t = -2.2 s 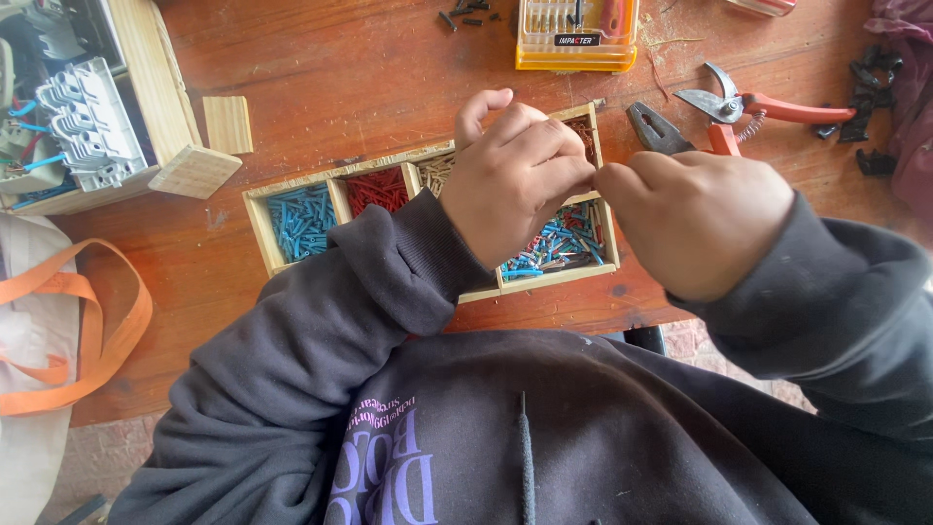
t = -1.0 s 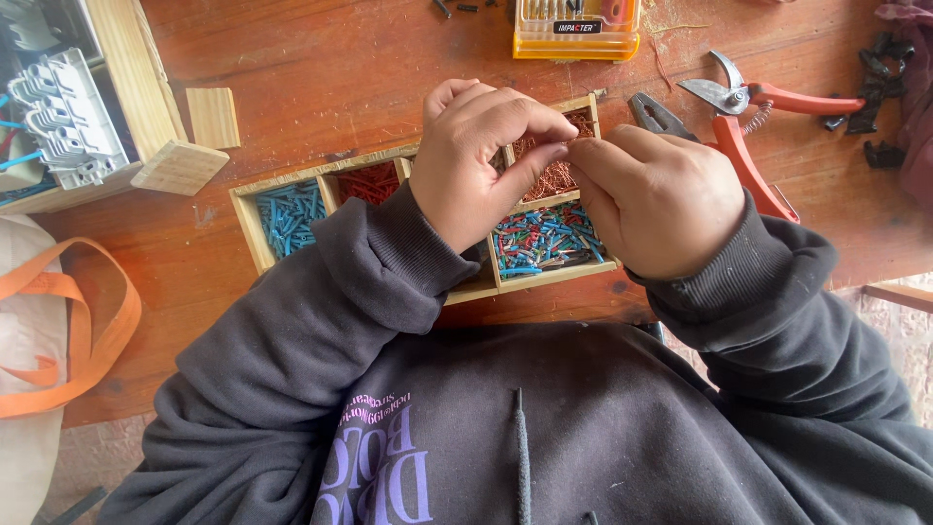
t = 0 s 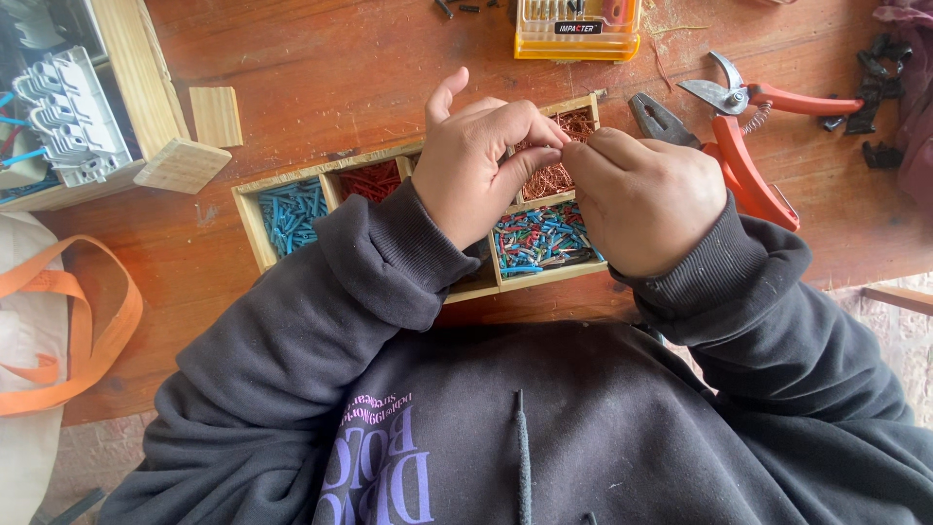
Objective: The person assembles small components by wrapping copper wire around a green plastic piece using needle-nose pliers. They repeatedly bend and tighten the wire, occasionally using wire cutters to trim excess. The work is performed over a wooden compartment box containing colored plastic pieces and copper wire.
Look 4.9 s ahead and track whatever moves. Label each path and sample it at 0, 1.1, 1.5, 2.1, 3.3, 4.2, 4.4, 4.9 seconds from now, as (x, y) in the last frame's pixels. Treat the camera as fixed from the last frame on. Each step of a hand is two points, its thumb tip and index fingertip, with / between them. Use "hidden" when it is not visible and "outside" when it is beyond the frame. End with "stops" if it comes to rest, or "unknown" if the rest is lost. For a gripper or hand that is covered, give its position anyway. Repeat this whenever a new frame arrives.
left hand: (561, 146)/(551, 157) (553, 137)/(541, 144) (545, 128)/(528, 138) (561, 141)/(543, 149) (559, 141)/(544, 160) (553, 127)/(541, 139) (551, 128)/(543, 138) (544, 132)/(550, 131)
right hand: (587, 170)/(585, 181) (599, 171)/(565, 160) (606, 174)/(604, 184) (569, 158)/(585, 167) (573, 168)/(590, 190) (572, 158)/(577, 152) (579, 157)/(575, 143) (570, 168)/(558, 151)

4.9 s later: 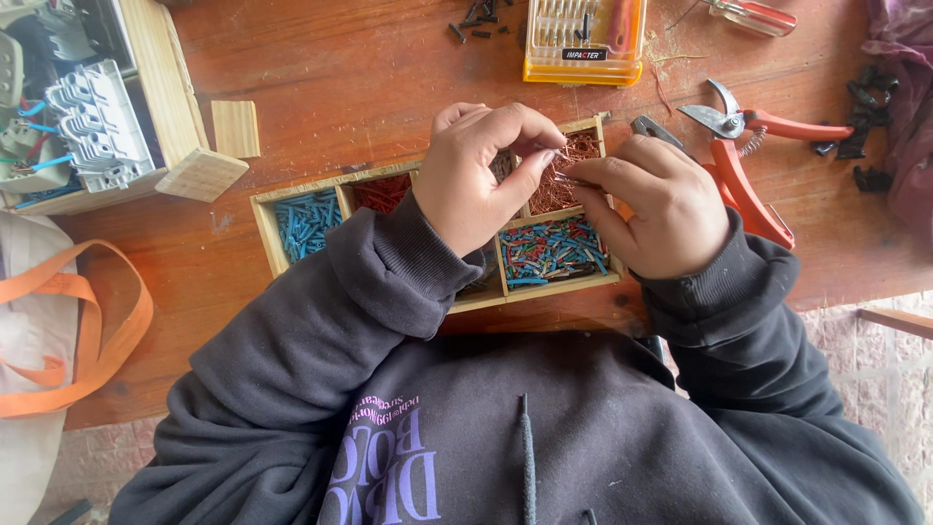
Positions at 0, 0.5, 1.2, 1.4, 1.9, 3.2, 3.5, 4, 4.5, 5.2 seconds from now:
short dark insulated wire piece: (574, 181) (585, 156) (592, 151) (597, 143) (604, 122) (569, 172) (568, 179) hidden hidden hidden
left hand: (553, 151)/(559, 150) (546, 163)/(528, 163) (549, 157)/(541, 156) (548, 141)/(542, 146) (563, 156)/(556, 130) (569, 183)/(557, 183) (561, 191)/(544, 197) (558, 194)/(539, 201) (555, 196)/(535, 198) (549, 201)/(532, 200)
right hand: (577, 185)/(565, 169) (609, 170)/(587, 150) (606, 165)/(596, 145) (610, 158)/(579, 148) (615, 141)/(605, 133) (574, 172)/(586, 186) stops

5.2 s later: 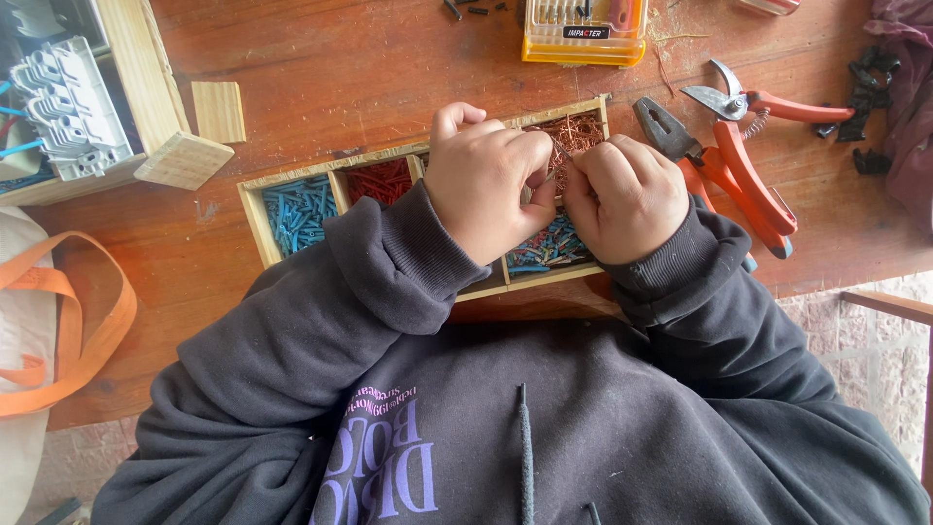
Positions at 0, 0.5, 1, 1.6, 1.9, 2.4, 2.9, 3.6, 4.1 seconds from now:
short dark insulated wire piece: hidden hidden (579, 161) (576, 160) (590, 149) (592, 140) (585, 138) stops
left hand: (548, 187)/(531, 186) (541, 193)/(524, 193) (544, 195)/(529, 192) (552, 187)/(534, 186) (554, 172)/(544, 171) (566, 154)/(576, 151) (569, 151)/(569, 148) (565, 143)/(572, 146) (558, 147)/(563, 151)
right hand: (573, 159)/(587, 176) (574, 159)/(590, 178) (573, 159)/(578, 156) (574, 161)/(572, 149) (576, 151)/(580, 140) (611, 151)/(603, 146) (623, 140)/(596, 126) (625, 140)/(609, 134) (625, 140)/(609, 134)

